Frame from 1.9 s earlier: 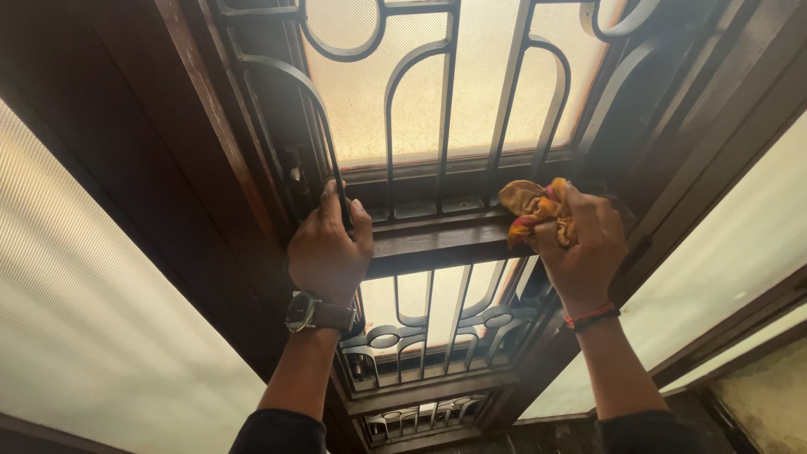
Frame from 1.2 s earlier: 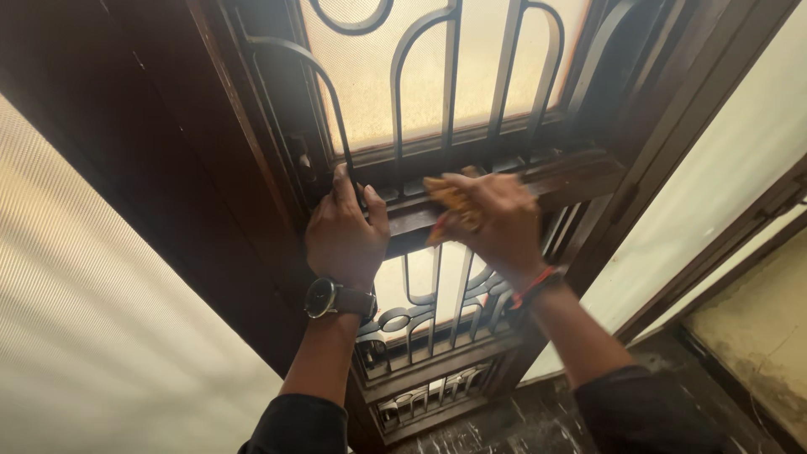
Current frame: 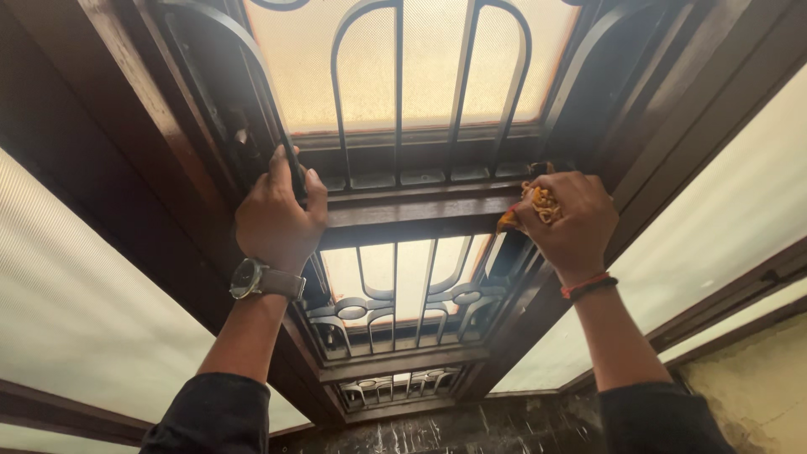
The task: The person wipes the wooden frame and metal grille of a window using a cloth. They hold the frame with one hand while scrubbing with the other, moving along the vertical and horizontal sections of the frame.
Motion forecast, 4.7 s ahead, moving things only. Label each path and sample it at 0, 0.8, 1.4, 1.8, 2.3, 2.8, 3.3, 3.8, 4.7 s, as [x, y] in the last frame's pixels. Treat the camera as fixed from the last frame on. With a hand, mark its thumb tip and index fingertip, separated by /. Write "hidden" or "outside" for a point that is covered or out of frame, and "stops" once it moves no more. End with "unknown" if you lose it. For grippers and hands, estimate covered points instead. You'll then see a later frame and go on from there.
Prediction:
orange patterned cloth: [537, 204] [410, 216] [462, 210] [384, 229] [497, 215] [387, 236] [481, 225] [378, 236] [357, 241]
left hand: [306, 171]/[287, 141] [313, 174]/[288, 142] [315, 175]/[290, 144] [310, 179]/[285, 147] [310, 179]/[284, 149] [302, 178]/[276, 144] [294, 178]/[268, 147] [300, 177]/[276, 145] [299, 176]/[277, 145]
right hand: [523, 191]/[535, 187] [381, 216]/[414, 201] [434, 202]/[465, 195] [363, 226]/[386, 213] [480, 202]/[498, 203] [366, 234]/[390, 213] [463, 215]/[486, 211] [353, 230]/[381, 219] [343, 233]/[360, 225]

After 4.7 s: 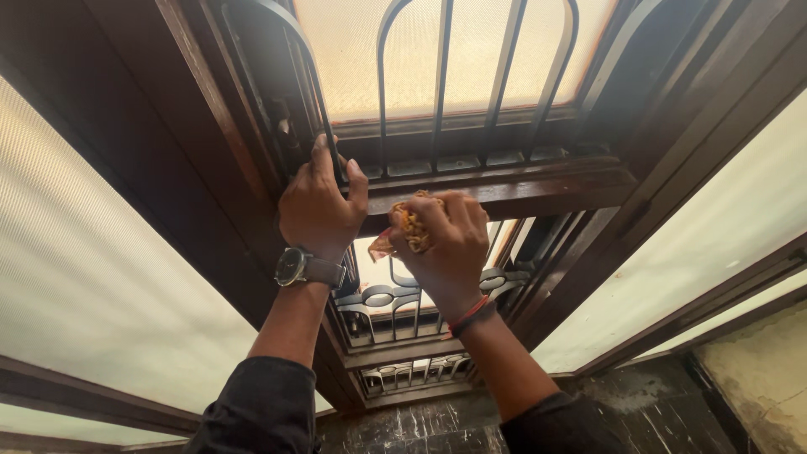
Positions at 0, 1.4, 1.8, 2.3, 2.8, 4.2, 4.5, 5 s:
orange patterned cloth: [409, 226] [570, 193] [459, 204] [532, 198] [471, 207] [475, 213] [444, 218] [452, 215]
right hand: [394, 218]/[411, 210] [559, 182]/[579, 175] [441, 201]/[465, 189] [519, 193]/[543, 188] [453, 197]/[478, 193] [448, 218]/[474, 191] [419, 232]/[437, 204] [431, 224]/[449, 196]

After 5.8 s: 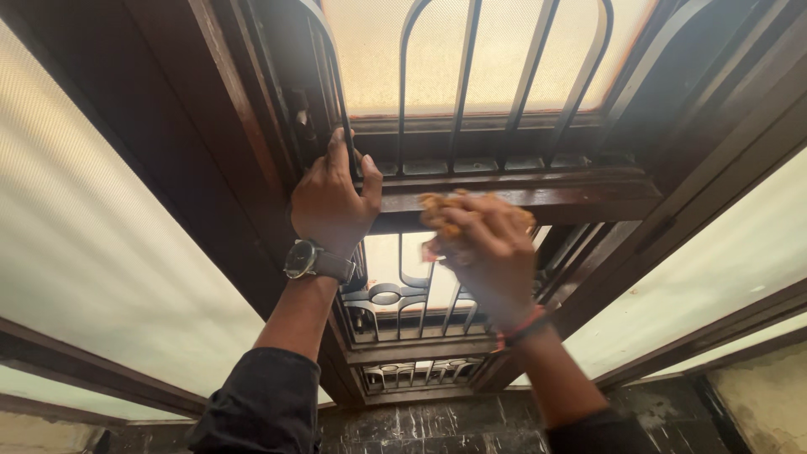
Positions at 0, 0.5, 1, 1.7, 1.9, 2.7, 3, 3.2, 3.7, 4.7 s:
orange patterned cloth: [451, 222] [462, 222] [460, 223] [489, 220] [442, 222] [608, 195] [518, 196] [438, 201] [555, 200] [591, 205]
right hand: [431, 242]/[453, 211] [445, 235]/[462, 208] [452, 229]/[466, 207] [468, 230]/[481, 202] [421, 229]/[426, 202] [624, 179]/[629, 176] [504, 191]/[529, 181] [407, 207]/[437, 198] [542, 194]/[562, 190] [573, 205]/[599, 194]

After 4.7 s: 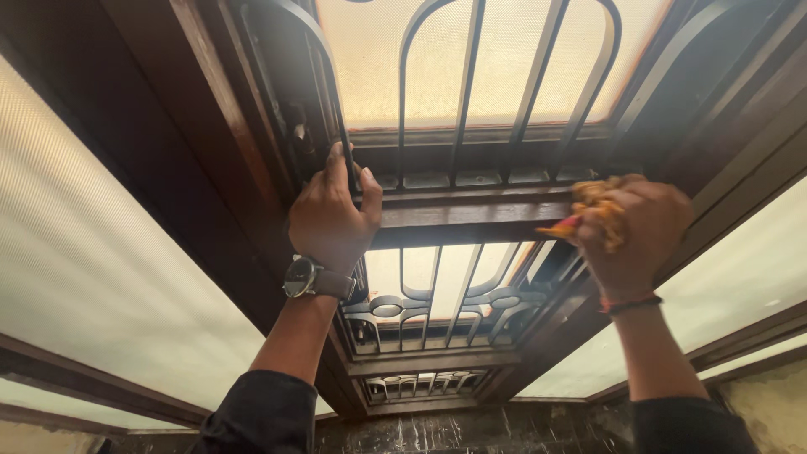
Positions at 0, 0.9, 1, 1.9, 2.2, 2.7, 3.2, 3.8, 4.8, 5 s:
orange patterned cloth: [594, 214] [542, 214] [571, 210] [564, 207] [451, 220] [573, 205] [454, 221] [476, 212] [443, 227] [566, 211]
right hand: [575, 214]/[601, 203] [530, 210]/[551, 204] [568, 204]/[581, 202] [546, 204]/[571, 203] [423, 215]/[452, 204] [558, 194]/[582, 195] [418, 228]/[453, 207] [450, 206]/[479, 200] [411, 243]/[448, 212] [546, 204]/[569, 196]

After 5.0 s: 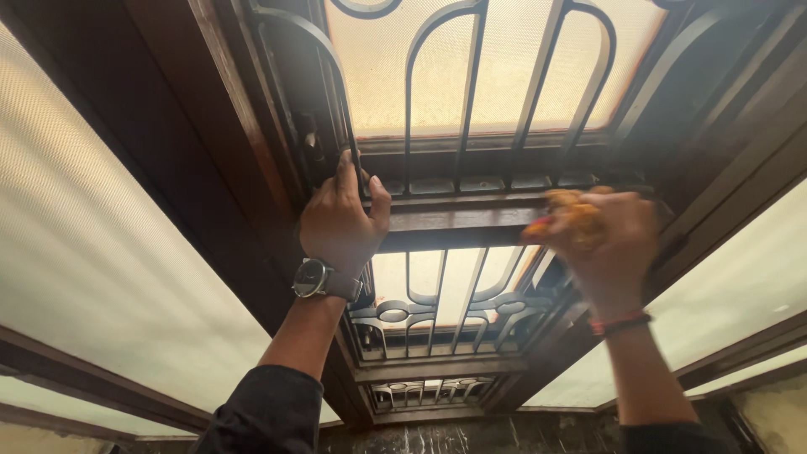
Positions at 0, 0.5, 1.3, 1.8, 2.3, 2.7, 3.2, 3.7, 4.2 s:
orange patterned cloth: [570, 219] [440, 235] [433, 238] [520, 219] [550, 224] [491, 225] [577, 221] [435, 229] [582, 218]
right hand: [550, 213]/[573, 204] [409, 247]/[442, 226] [405, 245]/[437, 228] [496, 218]/[526, 212] [533, 217]/[562, 212] [479, 219]/[501, 216] [558, 219]/[584, 213] [416, 230]/[445, 218] [543, 223]/[584, 213]

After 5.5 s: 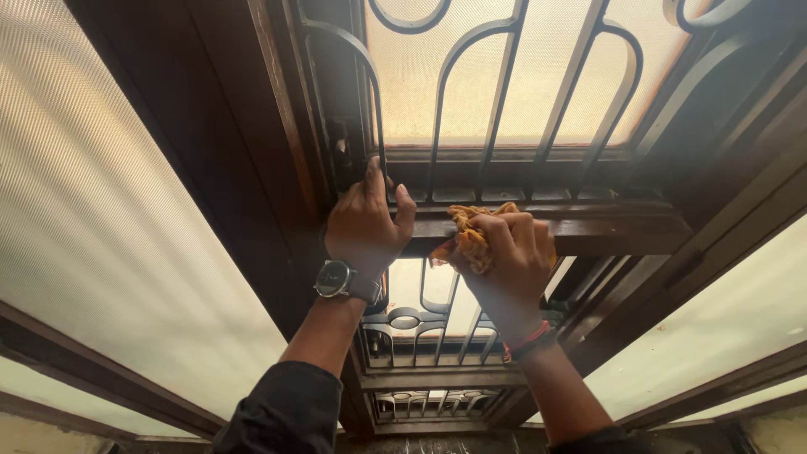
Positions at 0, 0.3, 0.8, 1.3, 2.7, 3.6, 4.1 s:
orange patterned cloth: [470, 237] [580, 232] [489, 238] [585, 229] [568, 214] [546, 211] [657, 209]
right hand: [438, 243]/[480, 226] [562, 234]/[592, 221] [460, 246]/[496, 224] [573, 226]/[602, 223] [536, 227]/[589, 200] [524, 240]/[574, 193] [618, 243]/[683, 208]

